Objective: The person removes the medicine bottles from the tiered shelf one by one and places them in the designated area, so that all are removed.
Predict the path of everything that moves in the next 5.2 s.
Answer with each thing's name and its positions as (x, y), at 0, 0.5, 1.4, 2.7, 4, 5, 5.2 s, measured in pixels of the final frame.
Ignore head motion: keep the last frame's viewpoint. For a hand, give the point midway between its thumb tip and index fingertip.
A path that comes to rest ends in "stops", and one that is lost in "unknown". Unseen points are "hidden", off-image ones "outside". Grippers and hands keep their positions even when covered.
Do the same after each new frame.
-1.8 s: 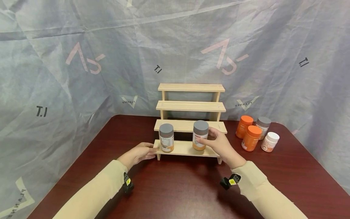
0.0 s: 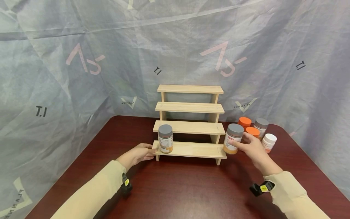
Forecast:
wide gray-lidded bottle with white and orange label: (233, 139) (244, 142) (263, 149) (278, 155) stops
right hand: (234, 135) (246, 139) (265, 146) (287, 147) (282, 137) (266, 134) (261, 133)

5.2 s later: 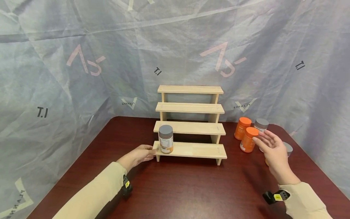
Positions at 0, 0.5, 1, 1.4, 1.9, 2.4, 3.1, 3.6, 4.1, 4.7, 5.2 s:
right hand: (261, 133) (247, 131) (237, 128) (230, 126) (221, 124) (211, 123) (189, 124) (174, 128) (164, 133) (164, 140) (167, 137)

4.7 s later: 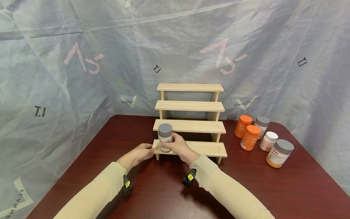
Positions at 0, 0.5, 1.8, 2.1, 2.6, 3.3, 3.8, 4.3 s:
slimmer gray-lidded bottle with white label: (165, 137) (170, 135) (203, 136) (215, 138) (232, 138) (250, 146) (256, 151) (258, 152)
right hand: (163, 139) (167, 136) (201, 136) (213, 138) (229, 137) (248, 145) (255, 148) (259, 148)

